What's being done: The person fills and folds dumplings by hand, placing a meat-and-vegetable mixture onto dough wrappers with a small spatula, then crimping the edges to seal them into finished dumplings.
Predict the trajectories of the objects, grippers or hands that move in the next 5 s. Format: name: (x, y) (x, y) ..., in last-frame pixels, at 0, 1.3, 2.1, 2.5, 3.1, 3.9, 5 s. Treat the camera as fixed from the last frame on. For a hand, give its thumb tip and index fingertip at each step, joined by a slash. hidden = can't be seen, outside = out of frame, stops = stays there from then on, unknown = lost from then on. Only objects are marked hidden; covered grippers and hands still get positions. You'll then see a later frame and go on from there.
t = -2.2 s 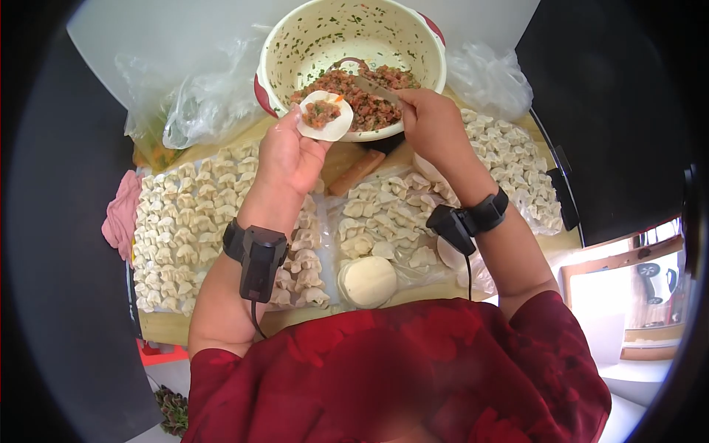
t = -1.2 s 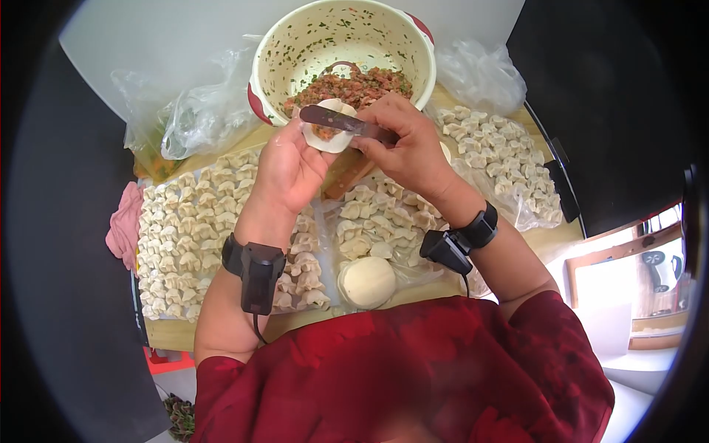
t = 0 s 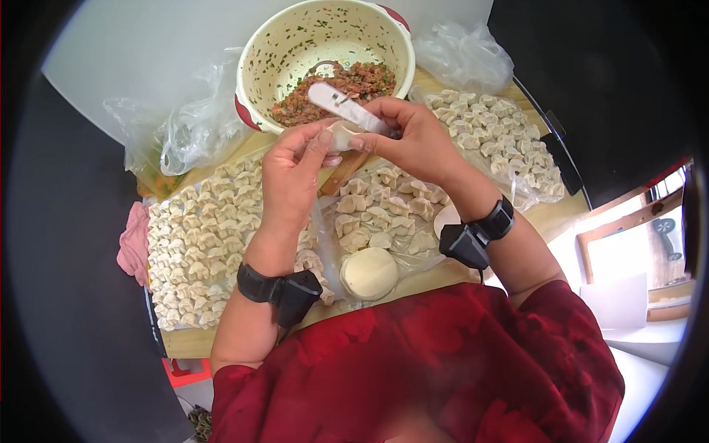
small metal spatula: (349, 109) (525, 135) (525, 214) (475, 214) (472, 197) (357, 94) (342, 122)
dumpling wrapper with filling: (343, 136) (459, 163) (478, 155) (480, 157) (480, 157) hidden hidden
round dumpling wrapper: hidden (456, 226) (456, 226) (456, 226) (456, 225) (329, 179) (326, 154)
left hand: (327, 132)/(333, 120) (456, 151)/(452, 142) (477, 156)/(475, 149) (435, 198)/(429, 195) (415, 238)/(414, 236) (315, 168)/(328, 160) (299, 147)/(316, 137)
right hand: (356, 140)/(358, 128) (522, 160)/(517, 161) (522, 226)/(514, 225) (479, 244)/(480, 232) (470, 223)/(468, 221) (386, 103)/(382, 104) (364, 117)/(357, 116)

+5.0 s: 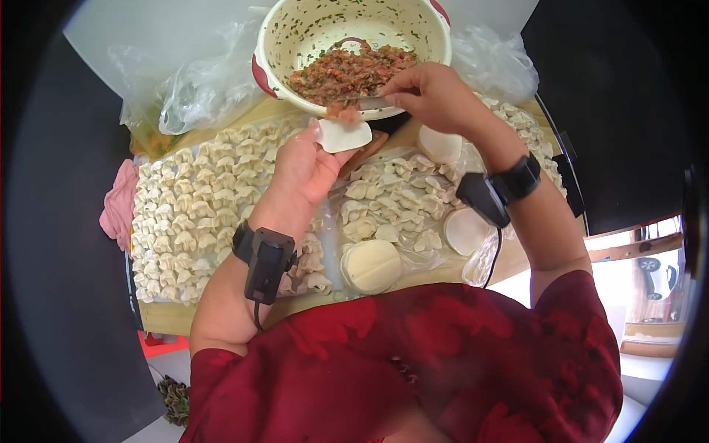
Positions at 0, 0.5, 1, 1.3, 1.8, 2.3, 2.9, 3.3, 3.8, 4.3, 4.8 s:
small metal spatula: (370, 103) (359, 95) (355, 112) (352, 117) (345, 125) (408, 110) (393, 105) (396, 108) (382, 120) (387, 173) (385, 181)
round dumpling wrapper: (343, 134) (335, 136) (331, 133) (328, 131) (327, 137) (361, 143) (362, 135) (362, 135) (360, 135) (368, 159) (354, 164)
right hand: (396, 102)/(388, 99) (394, 92)/(382, 87) (400, 121)/(382, 108) (393, 130)/(374, 115) (391, 142)/(369, 124) (440, 127)/(429, 114) (426, 104)/(418, 102) (433, 125)/(421, 114) (421, 137)/(409, 124) (403, 197)/(406, 170) (426, 186)/(418, 177)

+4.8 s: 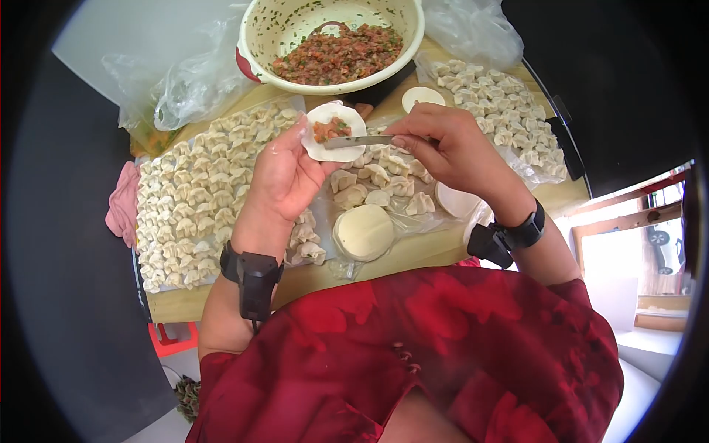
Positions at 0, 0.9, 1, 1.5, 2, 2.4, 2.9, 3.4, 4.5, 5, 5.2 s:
small metal spatula: (361, 141) (370, 57) (370, 57) (366, 67) (347, 79) (346, 97) (365, 135) (367, 81) (368, 98) (487, 90) (525, 153)
round dumpling wrapper: (335, 132) (321, 126) (323, 126) (332, 119) (331, 110) (326, 121) (341, 126) (350, 133) (387, 125) (427, 129) (464, 131)
left hand: (304, 116)/(336, 110) (294, 114)/(318, 112) (297, 114)/(320, 112) (308, 107)/(328, 106) (310, 97)/(330, 94) (299, 112)/(321, 107) (310, 107)/(342, 105) (355, 126)/(370, 119) (371, 122)/(367, 115) (417, 114)/(414, 107) (456, 116)/(452, 108)
right hand: (402, 141)/(394, 134) (403, 52)/(394, 48) (395, 46)/(388, 41) (380, 56)/(375, 54) (385, 79)/(374, 74) (402, 114)/(373, 99) (369, 142)/(371, 130) (360, 118)/(365, 104) (406, 126)/(408, 120) (501, 135)/(498, 125) (528, 174)/(533, 159)

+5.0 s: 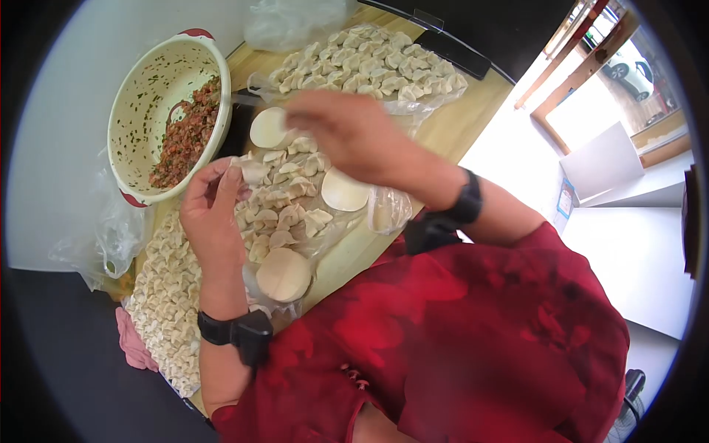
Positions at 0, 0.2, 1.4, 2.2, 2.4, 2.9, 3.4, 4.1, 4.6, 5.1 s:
small metal spatula: (255, 102) (378, 103) (389, 107) (342, 148) (329, 104) (180, 149) (194, 143) (201, 140) (191, 176) (182, 191)
round dumpling wrapper: (250, 171) (293, 137) hidden hidden hidden hidden hidden hidden hidden hidden
round dumpling wrapper: (345, 190) (345, 190) (345, 190) (343, 186) (331, 148) (221, 209) (211, 207) (214, 188) (205, 190) (192, 196)
left hand: (230, 168)/(228, 162) (272, 133)/(269, 126) (340, 211)/(346, 187) (319, 188)/(315, 188) (313, 183)/(313, 181) (201, 204)/(214, 185) (187, 208)/(196, 197) (187, 195)/(198, 175) (171, 201)/(184, 181) (161, 207)/(174, 187)
right hand: (304, 125)/(294, 119) (396, 122)/(391, 102) (404, 143)/(392, 151) (353, 174)/(356, 168) (337, 141)/(341, 136) (197, 135)/(199, 136) (203, 116)/(199, 123) (204, 127)/(200, 129) (211, 161)/(199, 162) (220, 174)/(198, 179)

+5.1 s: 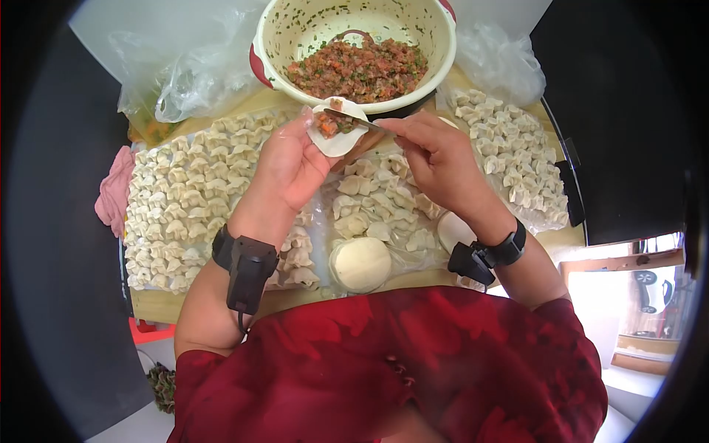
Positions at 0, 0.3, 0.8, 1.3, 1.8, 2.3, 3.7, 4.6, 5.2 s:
small metal spatula: (357, 120) (370, 111) (386, 68) (363, 96) (369, 92) (372, 90) (399, 102) (521, 232) (516, 253)
round dumpling wrapper: (337, 126) (340, 126) (334, 102) (329, 103) (325, 106) (340, 114) (393, 136) (512, 181) (531, 221)
left hand: (309, 108)/(334, 103) (313, 103)/(339, 99) (306, 85)/(328, 81) (303, 87)/(325, 78) (296, 90)/(321, 85) (309, 98)/(341, 96) (389, 131)/(388, 122) (516, 172)/(512, 164) (535, 212)/(532, 209)
right hand: (409, 144)/(388, 129) (418, 125)/(400, 111) (413, 88)/(401, 78) (402, 113)/(390, 106) (408, 115)/(397, 101) (369, 120)/(373, 110) (405, 136)/(406, 133) (521, 247)/(513, 237) (520, 266)/(516, 257)

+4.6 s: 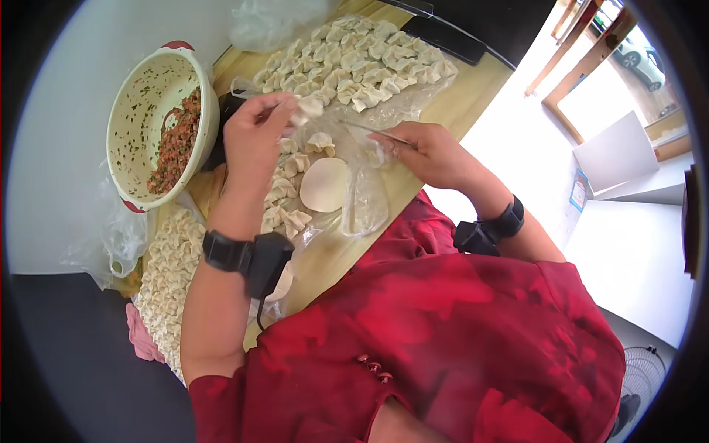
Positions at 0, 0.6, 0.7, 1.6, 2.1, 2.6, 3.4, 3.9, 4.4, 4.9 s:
small metal spatula: (377, 133) (385, 158) (392, 157) (424, 148) (383, 116) (342, 123) (279, 137) (263, 167) (254, 156) (257, 159)
round dumpling wrapper: (307, 109) (386, 110) (399, 104) (415, 94) hidden hidden hidden hidden hidden hidden
round dumpling wrapper: (326, 184) (326, 184) (326, 184) (326, 184) (326, 184) (326, 184) (320, 163) (291, 172) (287, 174) (290, 180)
left hand: (292, 102)/(290, 98) (374, 101)/(374, 100) (389, 98)/(387, 95) (410, 96)/(414, 83) (265, 152)/(267, 147) (226, 247)/(231, 240) (289, 198)/(303, 172) (243, 189)/(265, 174) (245, 207)/(263, 178) (252, 211)/(266, 181)
right hand: (387, 147)/(378, 143) (403, 166)/(392, 160) (405, 165)/(394, 163) (427, 165)/(409, 171) (384, 154)/(383, 160) (318, 213)/(314, 192) (292, 186)/(297, 178) (271, 206)/(278, 192) (261, 198)/(271, 191) (264, 203)/(273, 200)

